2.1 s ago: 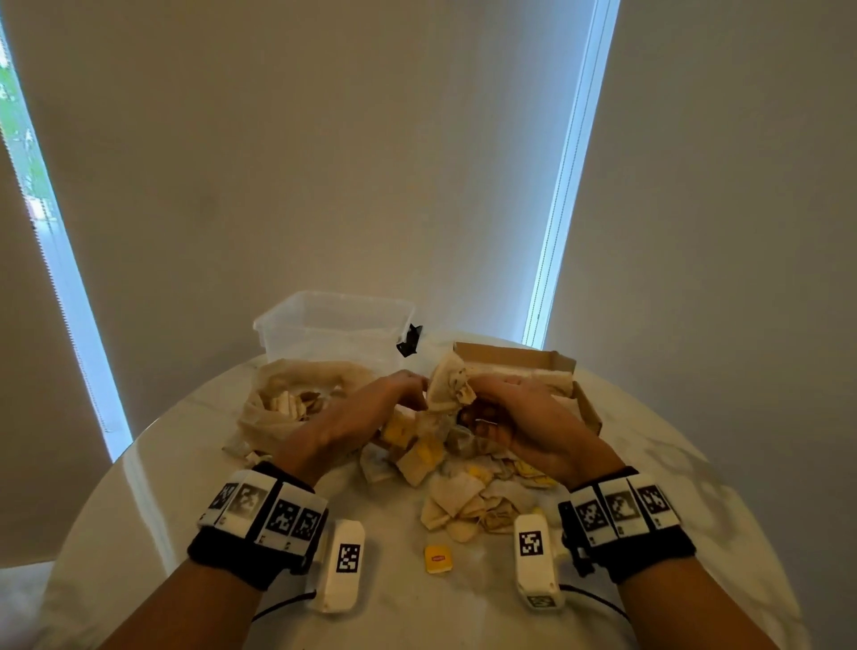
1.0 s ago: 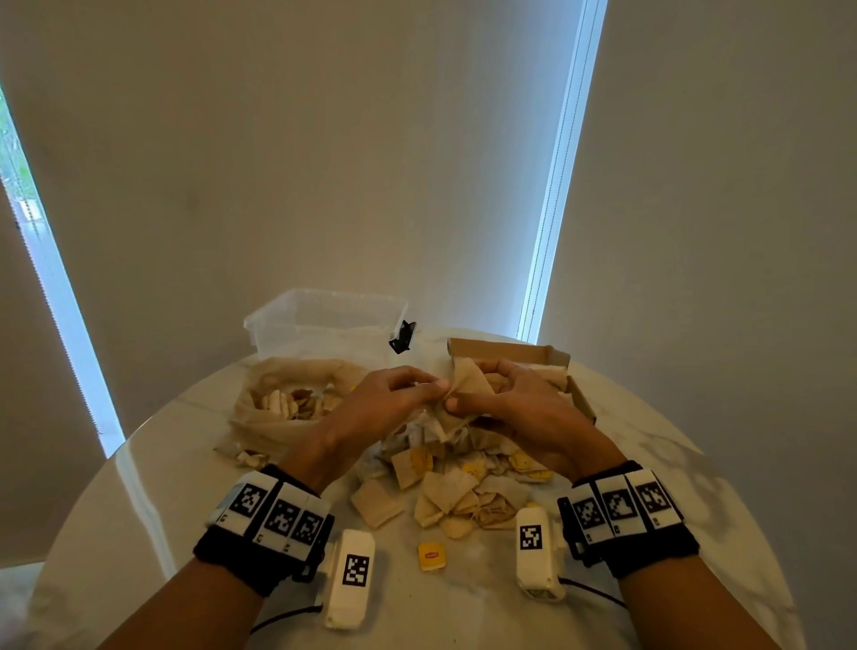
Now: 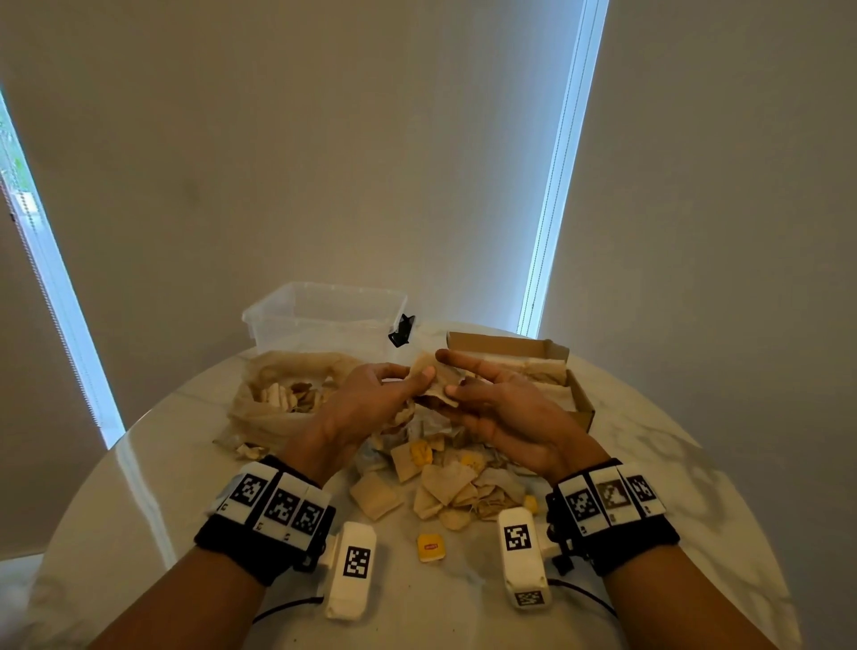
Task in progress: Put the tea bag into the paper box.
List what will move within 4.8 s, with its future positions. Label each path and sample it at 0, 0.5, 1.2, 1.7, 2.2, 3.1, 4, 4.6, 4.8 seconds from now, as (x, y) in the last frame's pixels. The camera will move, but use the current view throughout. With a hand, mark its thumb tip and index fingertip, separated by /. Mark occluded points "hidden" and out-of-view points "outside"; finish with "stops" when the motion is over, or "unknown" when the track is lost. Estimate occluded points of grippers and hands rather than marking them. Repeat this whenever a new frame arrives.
beige tea bag: (437, 381) (436, 383) (438, 399) (511, 340) (545, 377) (552, 393) hidden hidden hidden
beige tea bag: hidden hidden hidden hidden hidden hidden (417, 382) (436, 400) (429, 395)
left hand: (430, 362)/(427, 373) (424, 353)/(416, 354) (427, 384)/(414, 383) (418, 358)/(409, 376) (423, 365)/(416, 379) (417, 351)/(420, 378) (405, 329)/(424, 342) (454, 414)/(457, 400) (446, 406)/(450, 393)
right hand: (453, 391)/(439, 358) (442, 404)/(436, 358) (453, 400)/(442, 387) (527, 352)/(514, 330) (561, 381)/(539, 361) (554, 368)/(542, 360) (430, 386)/(439, 368) (464, 356)/(464, 348) (460, 379)/(465, 356)

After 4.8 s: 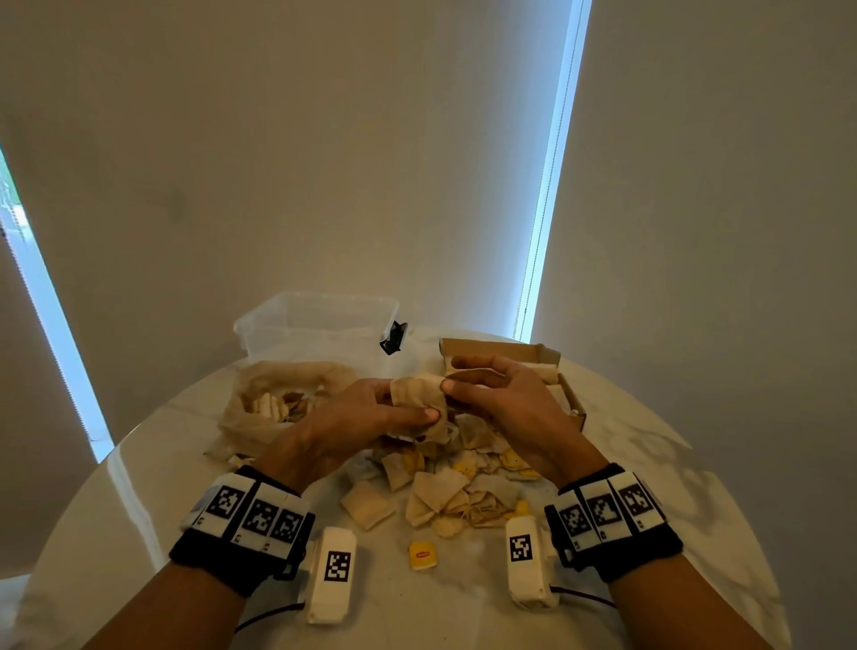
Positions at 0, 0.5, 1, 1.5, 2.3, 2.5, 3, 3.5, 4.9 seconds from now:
beige tea bag: (419, 402) (427, 394) (433, 409) (444, 397) (491, 391) (493, 392) (482, 393) hidden hidden
left hand: (436, 412)/(441, 400) (431, 402)/(419, 373) (416, 405)/(417, 384) (418, 408)/(429, 387) (410, 381)/(423, 372) (410, 380)/(421, 371) (400, 370)/(412, 358) (320, 348)/(328, 340) (445, 369)/(430, 374)
right hand: (449, 386)/(455, 362) (440, 396)/(443, 356) (448, 414)/(436, 389) (457, 411)/(447, 381) (511, 405)/(485, 378) (511, 407)/(486, 378) (501, 399)/(485, 401) (478, 384)/(465, 383) (449, 374)/(437, 378)

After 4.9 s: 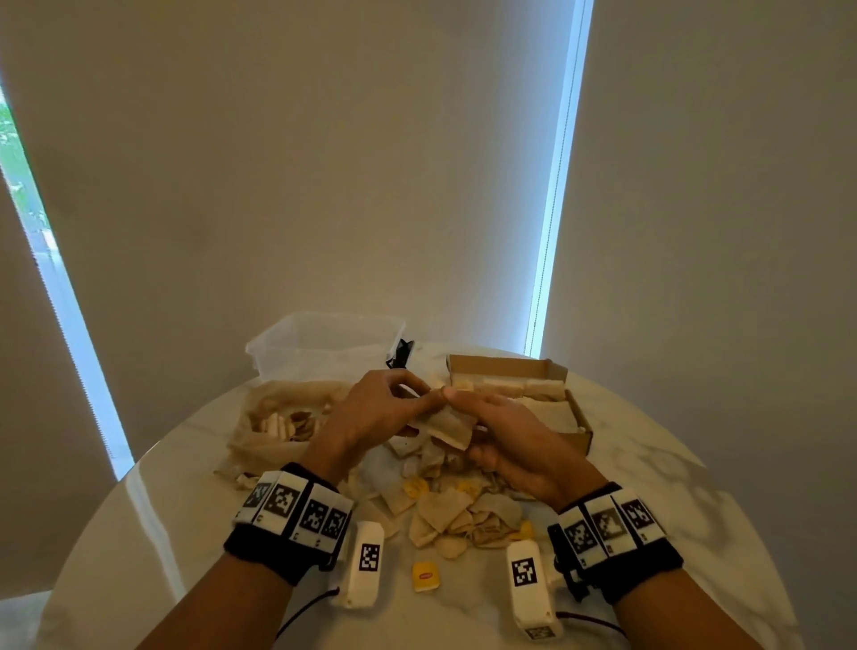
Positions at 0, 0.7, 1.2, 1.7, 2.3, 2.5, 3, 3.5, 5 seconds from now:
beige tea bag: (446, 422) (454, 420) (459, 430) (452, 412) (445, 433) (445, 439) (538, 380) (539, 387) (539, 393)
plastic bag with rolled beige rim: (285, 426) (285, 426) (285, 426) (285, 426) (285, 426) (285, 426) hidden hidden (281, 449)
handful of tea bags: (288, 425) (288, 425) (288, 425) (288, 425) (288, 425) (288, 425) hidden hidden (271, 429)
left hand: (446, 388)/(432, 394) (429, 391)/(425, 386) (442, 426)/(449, 408) (431, 420)/(436, 397) (420, 429)/(440, 411) (422, 436)/(443, 416) (419, 405)/(433, 392) (423, 405)/(438, 394) (268, 428)/(282, 408)
right hand: (450, 394)/(440, 397) (460, 408)/(444, 410) (470, 406)/(456, 412) (458, 427)/(464, 387) (465, 436)/(440, 420) (462, 441)/(441, 423) (540, 389)/(532, 363) (543, 400)/(533, 369) (304, 428)/(292, 415)

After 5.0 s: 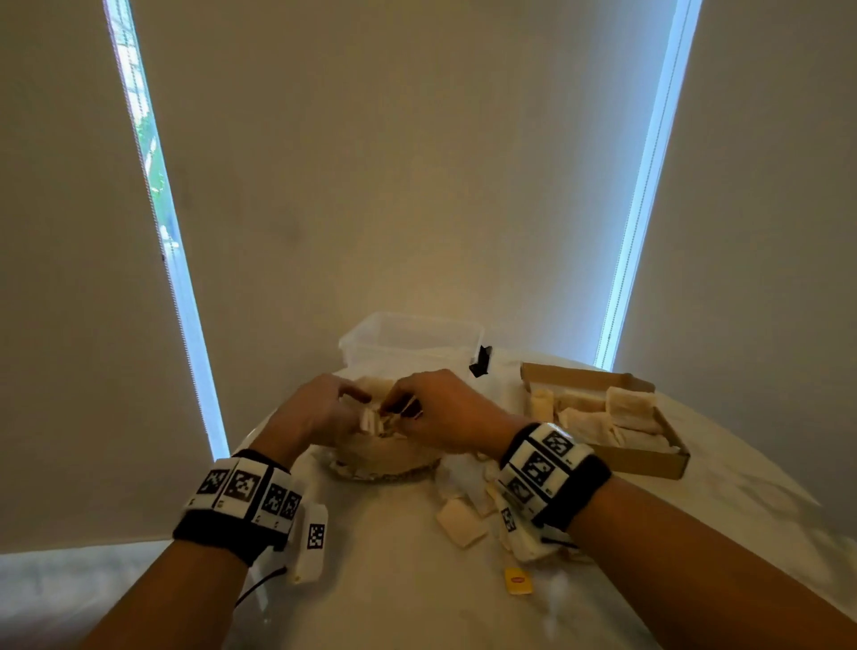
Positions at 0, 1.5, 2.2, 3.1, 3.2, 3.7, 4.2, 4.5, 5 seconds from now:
plastic bag with rolled beige rim: (379, 440) (372, 451) (399, 431) (397, 433) (400, 431) (388, 407) (389, 410) (393, 417) (403, 398)
handful of tea bags: (378, 421) (361, 439) (403, 383) (518, 464) (514, 468) hidden hidden hidden hidden
left hand: (363, 419)/(373, 402) (342, 431)/(361, 405) (362, 418)/(361, 413) (386, 451)/(381, 403) (375, 444)/(381, 389) (346, 412)/(338, 396) (343, 423)/(353, 392) (361, 429)/(353, 400) (388, 429)/(373, 407)
right hand: (400, 422)/(387, 409) (364, 445)/(357, 440) (403, 392)/(397, 364) (519, 490)/(473, 440) (488, 446)/(464, 414) (440, 418)/(425, 393) (432, 424)/(434, 394) (426, 404)/(422, 385) (410, 428)/(416, 434)

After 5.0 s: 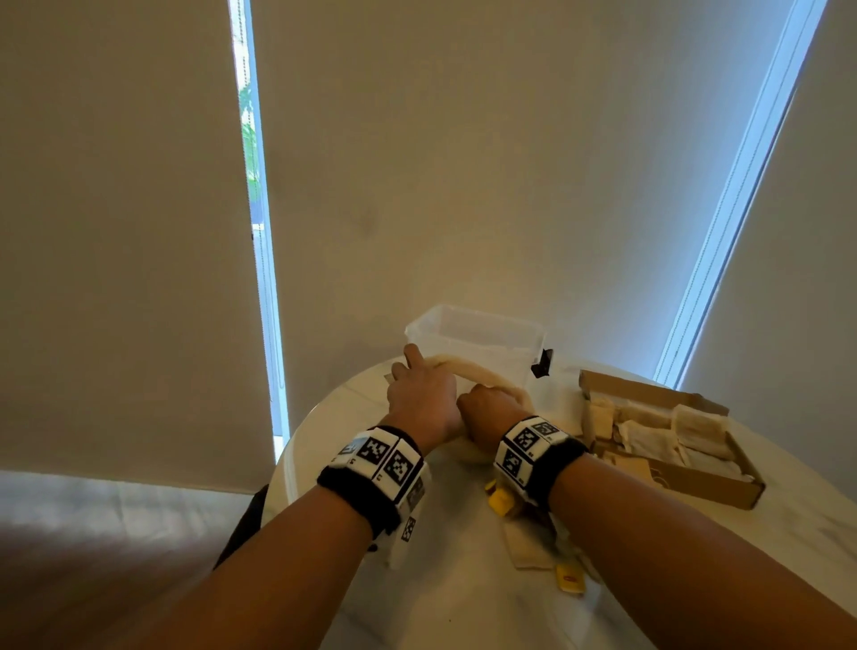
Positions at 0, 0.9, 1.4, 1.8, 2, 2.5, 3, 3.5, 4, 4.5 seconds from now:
beige tea bag: hidden hidden hidden hidden (595, 435) (592, 433) (612, 412) (623, 421) (612, 437) (607, 433)
plastic bag with rolled beige rim: (469, 389) (470, 403) (473, 416) (456, 404) stops
left hand: (450, 416)/(437, 393) (433, 392)/(430, 374) (484, 393)/(466, 389) (578, 446)/(558, 445) (616, 415)/(600, 419) (596, 399)/(602, 412) (593, 420)/(585, 384) (606, 388)/(601, 384) (599, 431)/(593, 397) (587, 427)/(593, 410)
right hand: (469, 419)/(473, 425) (560, 436)/(541, 419) (612, 462)/(604, 452) (627, 454)/(622, 448) (619, 423)/(611, 403) (618, 432)/(612, 414) (613, 424)/(616, 386) (634, 405)/(624, 395) (624, 433)/(615, 407) (629, 443)/(608, 423)

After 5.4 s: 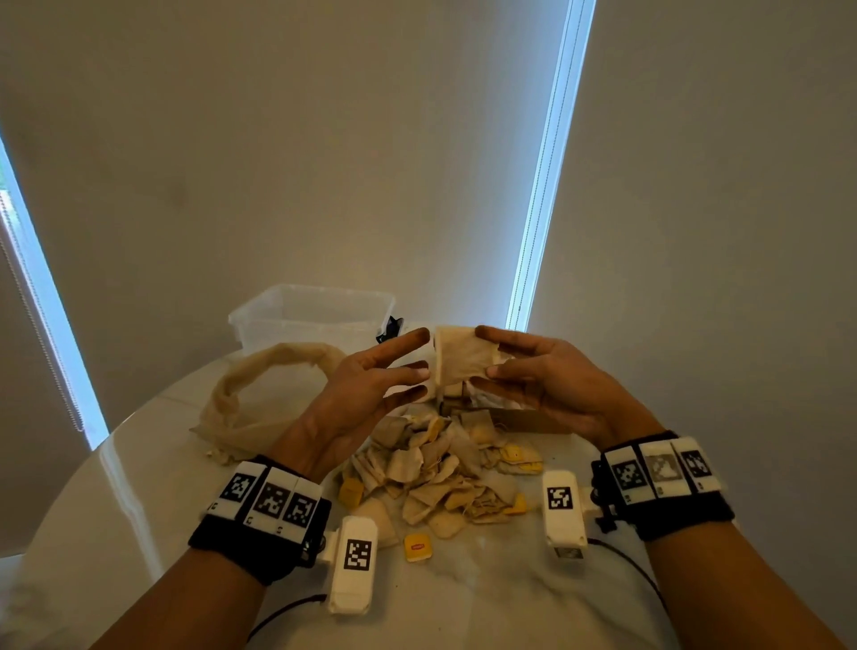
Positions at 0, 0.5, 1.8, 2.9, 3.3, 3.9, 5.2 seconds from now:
beige tea bag: (463, 357) (508, 362) (489, 374) (490, 373) (491, 373) hidden hidden
tea bag with yellow tag: hidden hidden hidden hidden (375, 463) (447, 406) (451, 389)
left hand: (421, 374)/(429, 336) (414, 363)/(429, 344) (414, 366)/(431, 350) (396, 347)/(412, 334) (384, 370)/(388, 372) (461, 390)/(452, 385) (448, 384)/(444, 377)
right hand: (495, 374)/(479, 339) (526, 369)/(510, 343) (517, 383)/(498, 373) (437, 407)/(426, 395) (368, 489)/(356, 452) (441, 411)/(448, 382) (462, 377)/(459, 361)

